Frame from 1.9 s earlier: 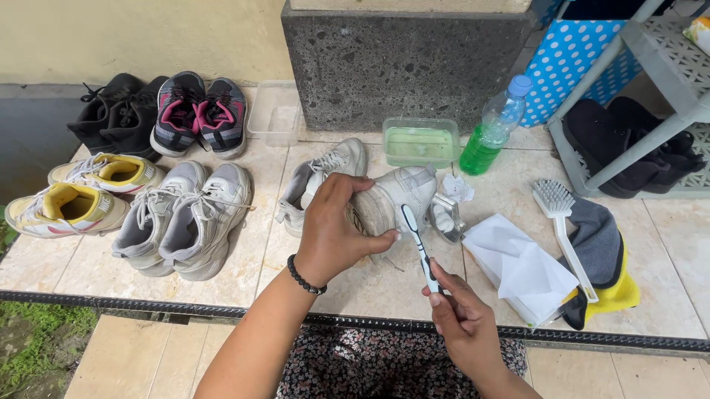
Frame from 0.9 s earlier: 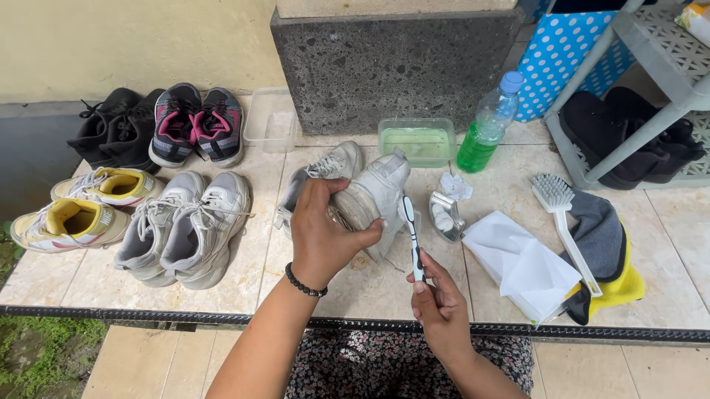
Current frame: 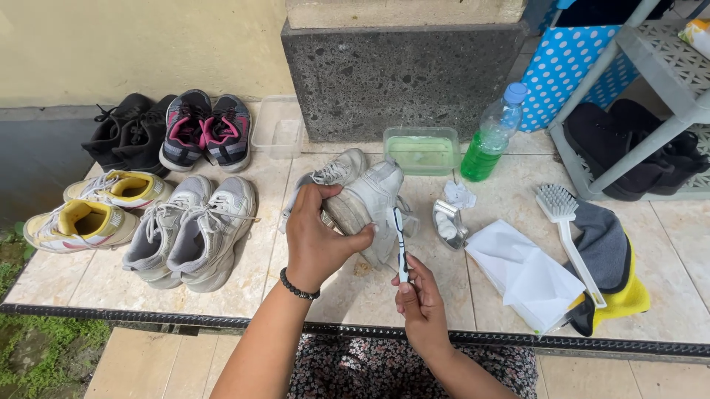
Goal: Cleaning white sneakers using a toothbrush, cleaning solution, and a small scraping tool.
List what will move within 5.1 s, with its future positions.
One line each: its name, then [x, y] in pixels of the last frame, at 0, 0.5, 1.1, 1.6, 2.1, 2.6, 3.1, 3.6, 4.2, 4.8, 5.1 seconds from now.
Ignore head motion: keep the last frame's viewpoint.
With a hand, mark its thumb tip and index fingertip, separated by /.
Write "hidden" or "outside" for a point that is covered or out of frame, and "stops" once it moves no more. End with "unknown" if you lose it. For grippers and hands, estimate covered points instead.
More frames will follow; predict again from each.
white sneaker: [369, 205] [373, 207] [370, 205] [372, 209] [372, 206] [368, 206] [386, 211] [381, 198] [378, 203] [388, 204] [385, 206]
black and white toothbrush: [402, 249] [413, 222] [405, 252] [403, 263] [400, 267] [417, 268] [393, 238] [384, 224] [385, 250] [423, 250] [424, 242]
left hand: [369, 229]/[336, 196] [373, 232]/[340, 196] [370, 227]/[339, 193] [373, 231]/[342, 197] [373, 226]/[340, 193] [370, 218]/[337, 181] [394, 242]/[361, 179] [392, 224]/[358, 168] [386, 227]/[342, 170] [396, 236]/[359, 180] [393, 233]/[354, 178]
right hand: [407, 286]/[408, 258] [413, 259]/[417, 231] [407, 286]/[408, 259] [409, 295]/[412, 267] [407, 296]/[410, 270] [422, 298]/[427, 271] [410, 263]/[412, 234] [400, 247]/[404, 220] [418, 278]/[416, 248] [433, 282]/[433, 253] [430, 274]/[428, 247]

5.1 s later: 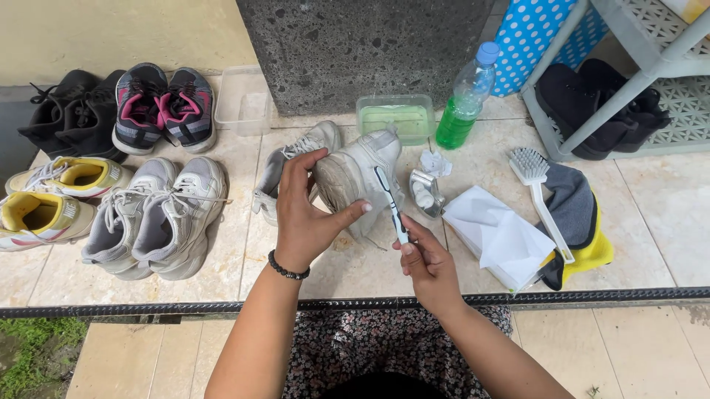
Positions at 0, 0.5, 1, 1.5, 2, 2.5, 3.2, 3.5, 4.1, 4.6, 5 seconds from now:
white sneaker: [358, 178] [351, 179] [353, 185] [362, 186] [366, 182] [366, 184] [359, 174] [344, 166] [343, 168] [347, 197] [344, 214]
black and white toothbrush: [395, 211] [423, 197] [413, 196] stops
small crumpled white tissue: [436, 163] [436, 163] [436, 163] [432, 166] [453, 128] [344, 190] [363, 178] [372, 188] [373, 197] [383, 192] [373, 205]
left hand: [368, 206]/[324, 150] [358, 210]/[311, 153] [360, 219]/[314, 161] [367, 218]/[324, 159] [374, 220]/[331, 159] [383, 220]/[343, 161] [379, 201]/[334, 152] [363, 179]/[313, 139] [357, 179]/[304, 153] [362, 227]/[306, 206] [356, 242]/[307, 222]
right hand: [408, 245]/[405, 218] [439, 216]/[441, 204] [434, 206]/[432, 193] [448, 172]/[444, 160] [461, 140]/[467, 121] [385, 185]/[374, 178] [391, 182]/[386, 179] [387, 196]/[386, 190] [381, 203]/[380, 197] [391, 202]/[391, 191] [386, 213]/[385, 205]

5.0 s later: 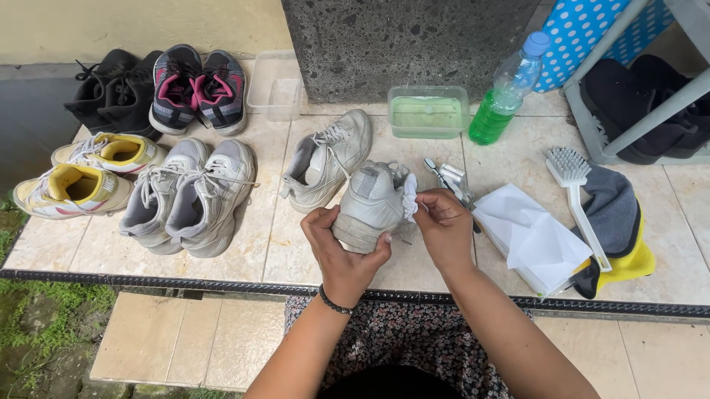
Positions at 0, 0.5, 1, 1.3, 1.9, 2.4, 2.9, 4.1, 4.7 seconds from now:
white sneaker: [373, 204] [371, 201] [372, 205] [371, 213] [374, 218] [372, 220] [368, 220] [367, 221] [366, 205]
small crumpled white tissue: [409, 196] [406, 213] [404, 213] [391, 215] [396, 207] [403, 218] [406, 232] [400, 203] [411, 215]
left hand: [384, 233]/[336, 210] [377, 229]/[326, 211] [383, 234]/[330, 214] [381, 242]/[328, 228] [381, 249]/[330, 236] [376, 251]/[327, 236] [366, 250]/[319, 235] [374, 252]/[326, 234] [364, 230]/[319, 218]
right hand: [414, 205]/[414, 198] [411, 222]/[409, 212] [404, 214]/[407, 207] [392, 224]/[397, 214] [398, 219]/[400, 209] [408, 225]/[402, 216] [405, 237]/[404, 225] [395, 212]/[397, 202] [406, 223]/[405, 212]

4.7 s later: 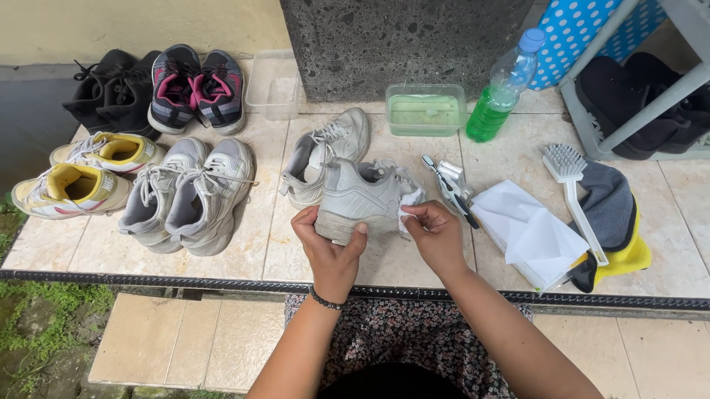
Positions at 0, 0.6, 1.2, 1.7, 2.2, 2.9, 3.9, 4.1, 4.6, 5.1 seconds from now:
white sneaker: [365, 201] [369, 199] [368, 202] [366, 208] [372, 209] [371, 215] [400, 200] [403, 196] [415, 214] [422, 227]
small crumpled white tissue: [409, 211] [403, 221] [424, 206] [419, 204] [419, 201] [404, 201] [426, 194] [404, 214] [416, 216] [402, 216]
left hand: [362, 226]/[318, 214] [368, 225]/[322, 214] [365, 226]/[322, 217] [358, 231]/[318, 219] [368, 236]/[328, 220] [377, 245]/[334, 225] [413, 234]/[370, 206] [414, 235]/[375, 207] [405, 249]/[402, 199] [407, 253]/[397, 206]
right hand: [405, 219]/[404, 208] [405, 226]/[405, 221] [421, 216]/[421, 204] [423, 215]/[419, 203] [422, 209]/[419, 197] [409, 213]/[403, 207] [425, 203]/[427, 197] [401, 223]/[404, 222] [423, 219]/[420, 221] [417, 227]/[416, 222]

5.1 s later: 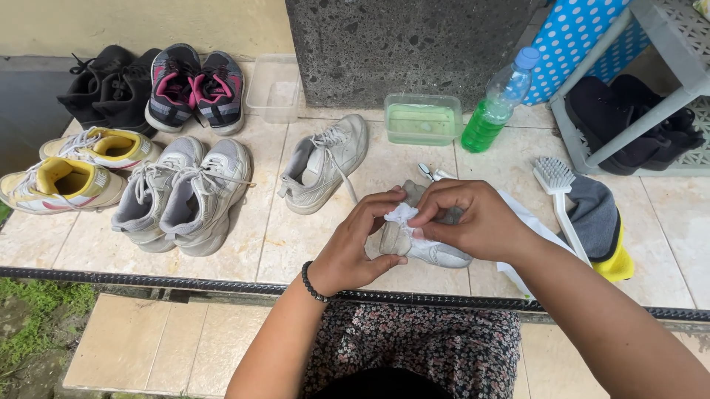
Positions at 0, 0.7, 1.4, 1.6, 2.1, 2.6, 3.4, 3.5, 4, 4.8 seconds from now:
white sneaker: [422, 232] [400, 250] [395, 243] [391, 240] [383, 238] [383, 232] [374, 232] [373, 232] [372, 232] [371, 224]
black and white toothbrush: [433, 177] [433, 177] [433, 177] [433, 177] [460, 182] [444, 186] [440, 122] [437, 119] [435, 122] [369, 112]
small crumpled white tissue: [403, 221] [401, 221] [433, 183] [468, 169] stops
left hand: [406, 257]/[398, 210] [386, 273]/[393, 216] [362, 278]/[370, 221] [361, 278]/[364, 224] [344, 232]/[352, 208] [337, 227]/[348, 205] [339, 233]/[340, 212] [340, 233]/[341, 213] [342, 231]/[341, 214] [333, 221]/[334, 199]
right hand: [416, 231]/[416, 226] [400, 235]/[401, 226] [435, 188]/[435, 181] [475, 174]/[471, 168] [447, 209]/[447, 199] [450, 209]/[454, 201] [449, 137]/[445, 134] [453, 135]/[447, 134] [449, 139]/[443, 135] [445, 191]/[444, 174]

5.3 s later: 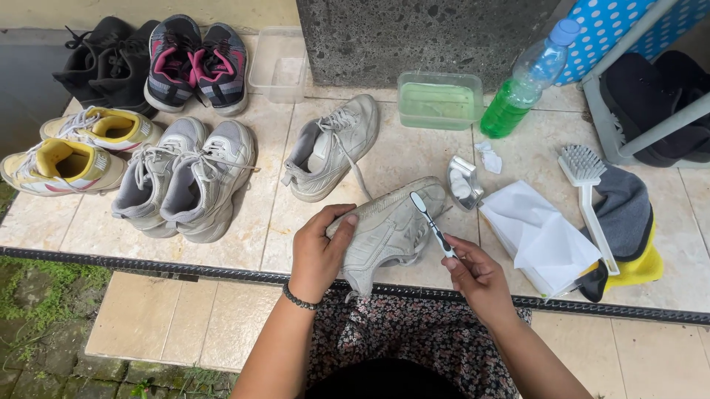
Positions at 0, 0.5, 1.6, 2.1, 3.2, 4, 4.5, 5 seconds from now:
black and white toothbrush: [437, 232] [418, 250] [409, 240] [442, 210] [438, 216] [415, 241] [418, 241] [424, 237]
left hand: [353, 218]/[353, 208] [349, 214]/[352, 208] [338, 209]/[344, 203] [340, 210]/[346, 203] [353, 214]/[356, 207] [356, 214]/[363, 210] [353, 221]/[364, 214] [352, 215]/[368, 212]
right hand: [451, 259]/[447, 237] [435, 273]/[427, 251] [420, 260]/[416, 239] [452, 234]/[450, 216] [451, 237]/[444, 216] [439, 255]/[430, 237] [435, 263]/[425, 247] [438, 261]/[431, 242]

